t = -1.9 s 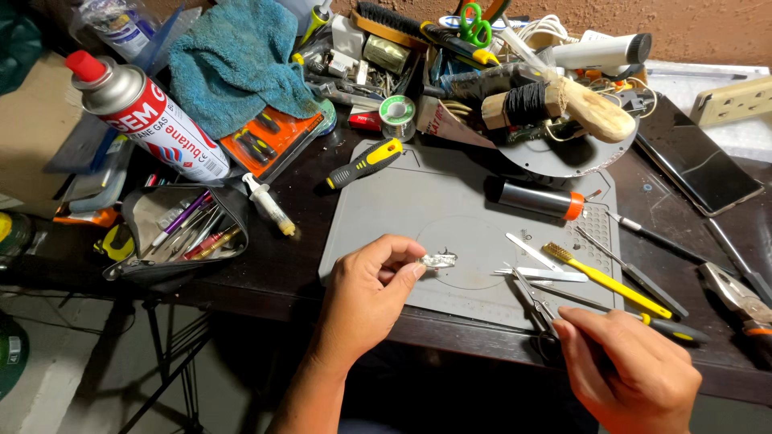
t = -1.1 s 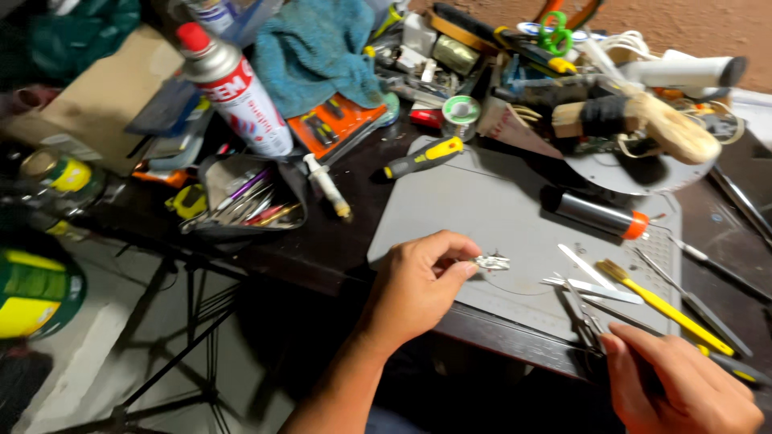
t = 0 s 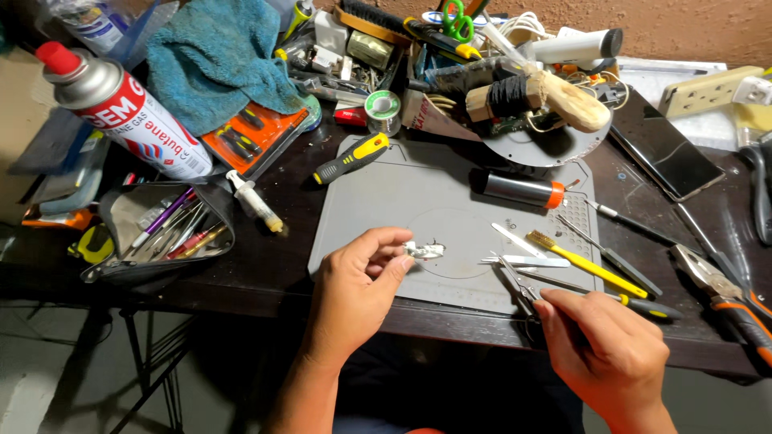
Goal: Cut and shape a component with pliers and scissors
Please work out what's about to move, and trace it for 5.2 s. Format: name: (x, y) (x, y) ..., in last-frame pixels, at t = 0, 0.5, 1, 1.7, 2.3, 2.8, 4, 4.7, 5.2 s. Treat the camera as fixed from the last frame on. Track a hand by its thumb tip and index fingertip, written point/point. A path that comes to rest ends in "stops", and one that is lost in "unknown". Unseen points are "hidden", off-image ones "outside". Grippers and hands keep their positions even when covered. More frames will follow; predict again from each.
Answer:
small metal component: (423, 251) (433, 244) (429, 254) (428, 246) (408, 238) (407, 239) (410, 241) stops
left hand: (406, 261)/(410, 239) (414, 248)/(425, 223) (409, 253)/(421, 243) (410, 247)/(420, 234) (388, 245)/(397, 228) (391, 243)/(395, 227) (391, 248)/(398, 230) stops
right hand: (547, 300)/(545, 301) (545, 302)/(544, 300) (546, 299)/(544, 296) (541, 289)/(540, 287) (457, 245)/(451, 242) (449, 254)/(444, 247) (509, 274)/(517, 281) (535, 281)/(527, 271) (537, 281)/(529, 273)

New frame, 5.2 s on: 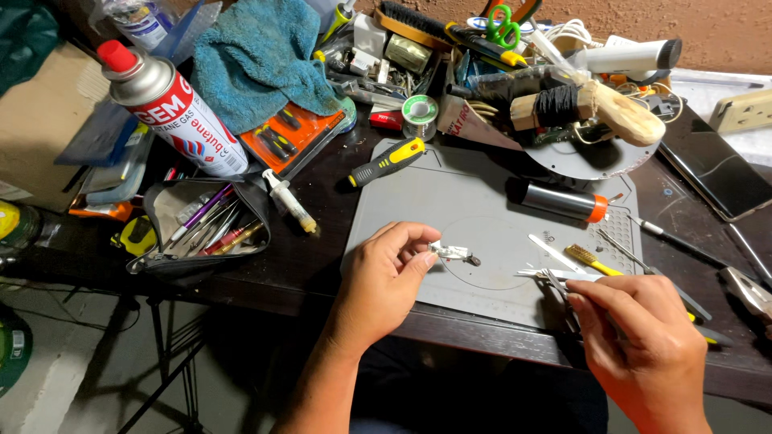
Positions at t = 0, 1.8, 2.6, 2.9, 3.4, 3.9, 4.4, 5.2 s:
small metal component: (451, 252) (483, 277) (492, 326) (487, 325) (479, 335) (477, 337) (475, 333) (442, 246)
orange and black pliers: (753, 299) hidden (537, 387) (534, 391) (529, 398) (521, 395) (528, 404) outside
left hand: (431, 258)/(437, 240) (474, 262)/(481, 247) (486, 309)/(491, 290) (485, 315)/(489, 294) (477, 317)/(478, 328) (477, 320)/(476, 326) (473, 313)/(474, 321) (434, 241)/(432, 229)

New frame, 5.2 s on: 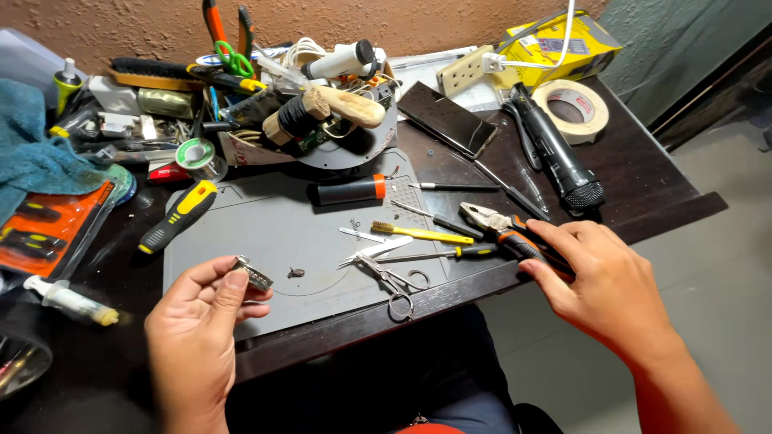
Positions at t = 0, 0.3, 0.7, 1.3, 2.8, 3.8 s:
small metal component: (255, 276) (250, 276) (253, 279) (235, 279) (279, 318) (277, 321)
small steel scissors: (392, 283) (392, 283) (377, 276) (385, 252) (320, 362) (320, 368)
orange and black pliers: (513, 234) (503, 228) (488, 239) stops
left hand: (241, 276)/(238, 265) (235, 279)/(232, 269) (241, 280)/(238, 270) (217, 276)/(228, 269) (266, 313)/(266, 307) (268, 326)/(262, 313)
right hand: (531, 268)/(532, 227) (524, 256)/(521, 219) (400, 298)/(385, 280) (391, 298)/(369, 241) (317, 405)/(297, 359) (317, 411)/(312, 363)

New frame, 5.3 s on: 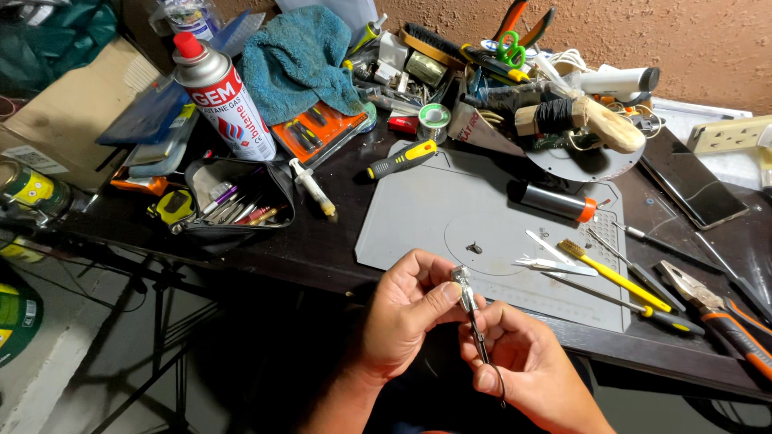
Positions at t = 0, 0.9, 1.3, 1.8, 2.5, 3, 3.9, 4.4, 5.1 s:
small metal component: (464, 289) (468, 301) (464, 297) (459, 308) (470, 321) (467, 325) (463, 320) stops
small steel scissors: (480, 342) (485, 359) (480, 351) (473, 362) (482, 380) (481, 381) (480, 373) stops
left hand: (459, 288)/(454, 279) (462, 298)/(456, 287) (457, 298)/(453, 285) (449, 291)/(451, 299) (463, 307)/(460, 315) (460, 311)/(457, 317) (455, 315)/(461, 295) (458, 321)/(477, 310) (447, 310)/(467, 298)
right hand: (475, 377)/(470, 341) (479, 393)/(459, 360) (478, 395)/(457, 350) (468, 401)/(453, 340) (479, 412)/(479, 401) (478, 413)/(485, 404) (480, 407)/(480, 400) (478, 415)/(480, 405) (475, 409)/(471, 400)

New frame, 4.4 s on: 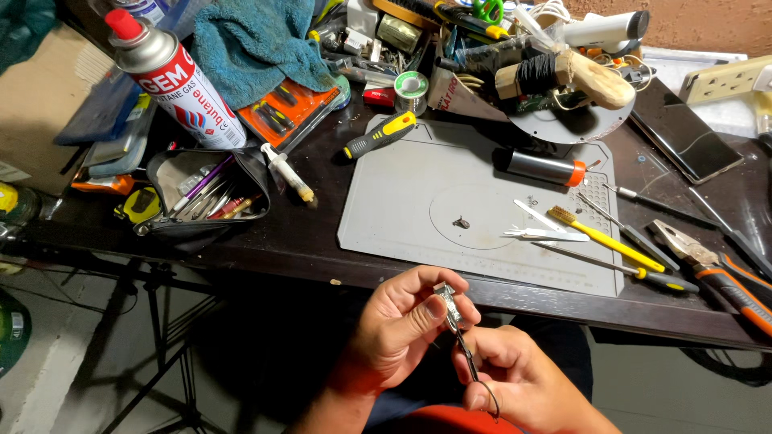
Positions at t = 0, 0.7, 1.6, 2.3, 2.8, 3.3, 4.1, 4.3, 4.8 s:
small metal component: (449, 305) (446, 302) (454, 318) (446, 313) (407, 278) (474, 276) (534, 260) (540, 256) (567, 290)
small steel scissors: (468, 358) (466, 354) (467, 367) (466, 363) (450, 382) (547, 273) (536, 272) stops
orange and black pliers: (707, 264) (707, 264) (707, 264) (707, 264) (707, 264) (707, 264) (720, 271) outside (625, 340)
left hand: (443, 301)/(463, 288) (433, 289)/(453, 275) (445, 311)/(463, 292) (438, 307)/(456, 290) (395, 266)/(411, 251) (464, 260)/(479, 252) (523, 268)/(521, 249) (533, 266)/(534, 246) (563, 297)/(564, 299)
right hand: (468, 396)/(472, 383) (466, 389)/(464, 377) (460, 417)/(474, 392) (456, 401)/(468, 390) (446, 423)/(431, 375) (550, 305)/(587, 286) (741, 310)/(760, 267) outside (622, 368)/(608, 322)

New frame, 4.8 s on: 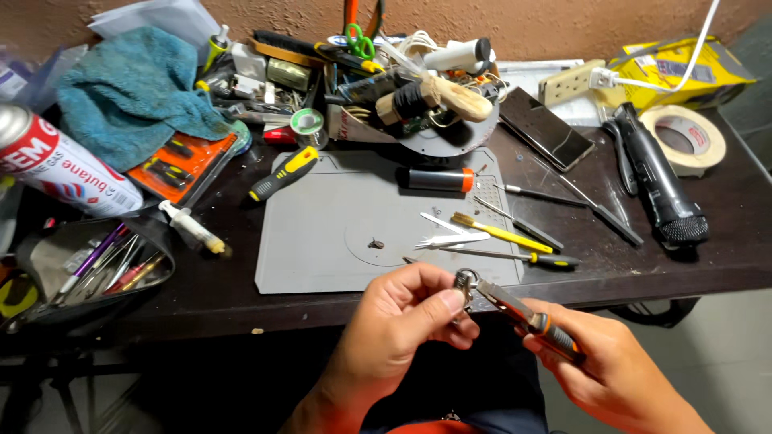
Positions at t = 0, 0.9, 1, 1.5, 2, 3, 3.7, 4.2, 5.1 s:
small metal component: (463, 289) (459, 308) (460, 309) (419, 288) (425, 322) (452, 323) (445, 302) (445, 293) (461, 305)
orange and black pliers: (533, 321) (536, 321) (535, 323) (501, 369) (458, 341) (519, 349) (518, 328) (515, 319) (532, 337)
left hand: (461, 297)/(463, 298) (455, 316)/(451, 318) (458, 319)/(454, 321) (420, 306)/(430, 303) (419, 331)/(422, 327) (449, 336)/(448, 334) (439, 314)/(435, 321) (438, 309)/(443, 301) (452, 323)/(456, 311)
right hand: (532, 347)/(512, 309) (559, 331)/(535, 304) (552, 333)/(528, 311) (499, 419)/(474, 353) (451, 389)/(429, 336) (518, 369)/(504, 316) (547, 328)/(516, 294) (533, 321)/(513, 288) (527, 362)/(513, 315)

